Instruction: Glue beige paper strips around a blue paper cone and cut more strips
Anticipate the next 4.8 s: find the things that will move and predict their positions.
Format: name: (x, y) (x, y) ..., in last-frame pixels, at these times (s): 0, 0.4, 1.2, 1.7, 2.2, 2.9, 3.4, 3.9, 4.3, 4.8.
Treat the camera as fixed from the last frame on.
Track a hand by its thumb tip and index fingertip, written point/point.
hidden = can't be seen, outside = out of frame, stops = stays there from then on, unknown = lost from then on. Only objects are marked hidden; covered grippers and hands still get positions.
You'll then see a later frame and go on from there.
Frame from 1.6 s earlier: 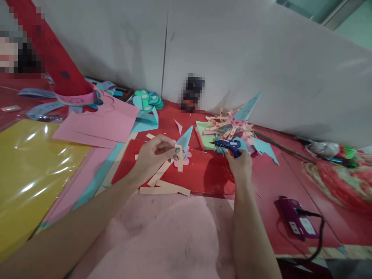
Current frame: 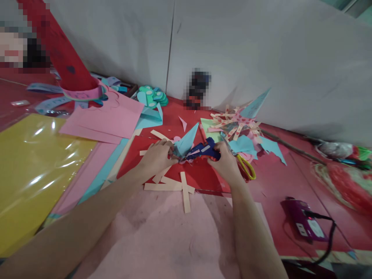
blue hot glue gun: (204, 150) (204, 151) (206, 148) (228, 142) (227, 147) (232, 148) stops
beige paper strip: (185, 192) (185, 192) (185, 192) (185, 192) (185, 192) (187, 192) (194, 168) (192, 156) (192, 161) (188, 167)
left hand: (177, 159)/(173, 152) (176, 159)/(173, 153) (177, 159)/(173, 151) (176, 159)/(173, 152) (178, 154)/(177, 155) (180, 174)/(179, 173) (187, 158)/(184, 154) (188, 168)/(183, 173) (189, 173)/(182, 178) (188, 165)/(178, 173)
right hand: (210, 157)/(212, 150) (210, 157)/(212, 151) (209, 155)/(214, 149) (226, 148)/(231, 147) (231, 148)/(237, 145) (201, 154)/(201, 156) (192, 166)/(194, 169) (197, 151)/(196, 155) (200, 150)/(199, 150) (198, 151)/(196, 151)

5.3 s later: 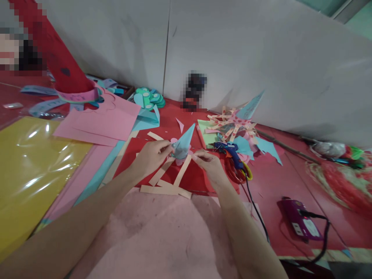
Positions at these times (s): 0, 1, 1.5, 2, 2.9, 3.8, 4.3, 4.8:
beige paper strip: (183, 171) (177, 178) stops
left hand: (172, 148)/(173, 156) (176, 158)/(175, 159) (177, 161)/(174, 158) (177, 162)/(174, 158) (176, 164)/(177, 162) (176, 165)/(177, 162) stops
right hand: (192, 157)/(193, 158) (182, 160)/(181, 162) (182, 160)/(181, 163) stops

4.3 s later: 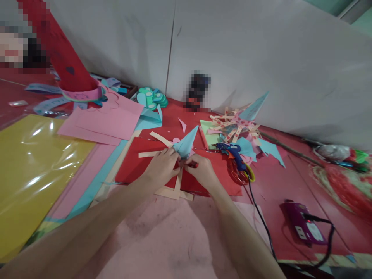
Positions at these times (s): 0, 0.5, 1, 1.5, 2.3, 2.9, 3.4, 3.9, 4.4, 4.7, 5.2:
beige paper strip: (178, 178) (179, 178) (178, 179) (179, 177) (167, 179) hidden hidden hidden (161, 162) stops
beige paper strip: (176, 193) (176, 193) (176, 193) (176, 193) (176, 193) (176, 193) (176, 193) (176, 193) (186, 196) (186, 196) (179, 167)
left hand: (177, 166)/(179, 162) (176, 166)/(178, 162) (176, 166)/(178, 163) (178, 160)/(180, 162) (179, 160)/(178, 158) (176, 160)/(178, 159) (173, 160)/(178, 158) (184, 159)/(184, 160) (186, 197)/(193, 197) (183, 197)/(190, 196) (190, 160)/(186, 164)
right hand: (185, 166)/(184, 166) (184, 163)/(183, 165) (183, 165)/(181, 167) (194, 155)/(193, 153) (198, 153)/(197, 152) (197, 155)/(197, 151) (196, 160)/(195, 155) (200, 156)/(199, 155) (202, 155)/(201, 153) (202, 156)/(200, 154) (204, 149)/(198, 152)

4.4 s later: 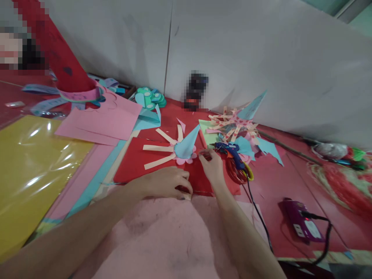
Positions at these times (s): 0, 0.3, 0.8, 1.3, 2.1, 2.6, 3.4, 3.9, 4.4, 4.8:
blue hot glue gun: (229, 150) (229, 150) (229, 150) (229, 150) (229, 150) (229, 150) (228, 147) (225, 138) (224, 143) (222, 141)
beige paper strip: (159, 162) (159, 162) (159, 162) hidden hidden hidden hidden hidden hidden (150, 165)
beige paper strip: (185, 195) (185, 195) (177, 166) (193, 152) (185, 159) (181, 157) (185, 180) stops
left hand: (184, 197)/(192, 196) (182, 196)/(189, 196) (188, 159)/(185, 164) (184, 158)/(186, 163) (177, 143)/(177, 161) (179, 147)/(177, 157) (180, 154)/(177, 153) (172, 153)/(178, 140) (175, 152)/(180, 140) (187, 155)/(189, 134)
right hand: (201, 155)/(199, 153) (200, 155)/(199, 154) (203, 149)/(197, 151) (205, 147)/(204, 149) (199, 157)/(199, 156) (189, 165)/(184, 162) (229, 149)/(234, 152) (226, 142)/(230, 149) (228, 140)/(227, 148) (224, 141)/(225, 148)

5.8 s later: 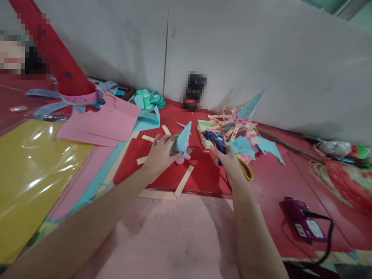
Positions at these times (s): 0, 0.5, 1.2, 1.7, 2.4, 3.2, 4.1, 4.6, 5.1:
blue hot glue gun: (215, 142) (206, 149) (202, 151) (202, 151) (202, 151) (203, 152) (204, 150) (235, 142) (231, 146)
left hand: (181, 153)/(180, 138) (177, 154)/(177, 137) (175, 157)/(178, 141) (175, 157)/(178, 141) (175, 157)/(177, 141) (175, 157)/(178, 141) (175, 157)/(178, 141) (177, 158)/(179, 139) (174, 149)/(174, 139)
right hand: (211, 146)/(219, 148) (207, 160)/(214, 151) (206, 161)/(210, 153) (207, 162)/(210, 154) (208, 163)/(210, 154) (208, 163)/(210, 153) (207, 160)/(213, 153) (231, 143)/(232, 145) (227, 150)/(232, 151)

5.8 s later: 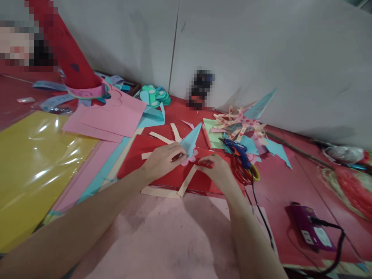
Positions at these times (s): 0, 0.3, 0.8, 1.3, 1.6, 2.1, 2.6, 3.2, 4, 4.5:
beige paper strip: (188, 181) (188, 180) (191, 160) (192, 166) (194, 160) (191, 160) (188, 168) (189, 176) stops
left hand: (186, 155)/(183, 158) (186, 156)/(183, 159) (186, 158)/(183, 161) (190, 165)/(182, 169) (191, 170)/(178, 173) (191, 163)/(186, 170) (191, 163)/(186, 167) (191, 166)/(186, 168) (186, 158)/(184, 163) (196, 174)/(187, 182)
right hand: (197, 166)/(199, 164) (196, 168)/(196, 165) (199, 158)/(201, 153) (201, 157)/(200, 149) (202, 151)/(202, 145) (200, 150)/(204, 145) (200, 150)/(204, 144) (211, 142)/(207, 149) (204, 145)/(199, 150) (213, 142)/(208, 146)

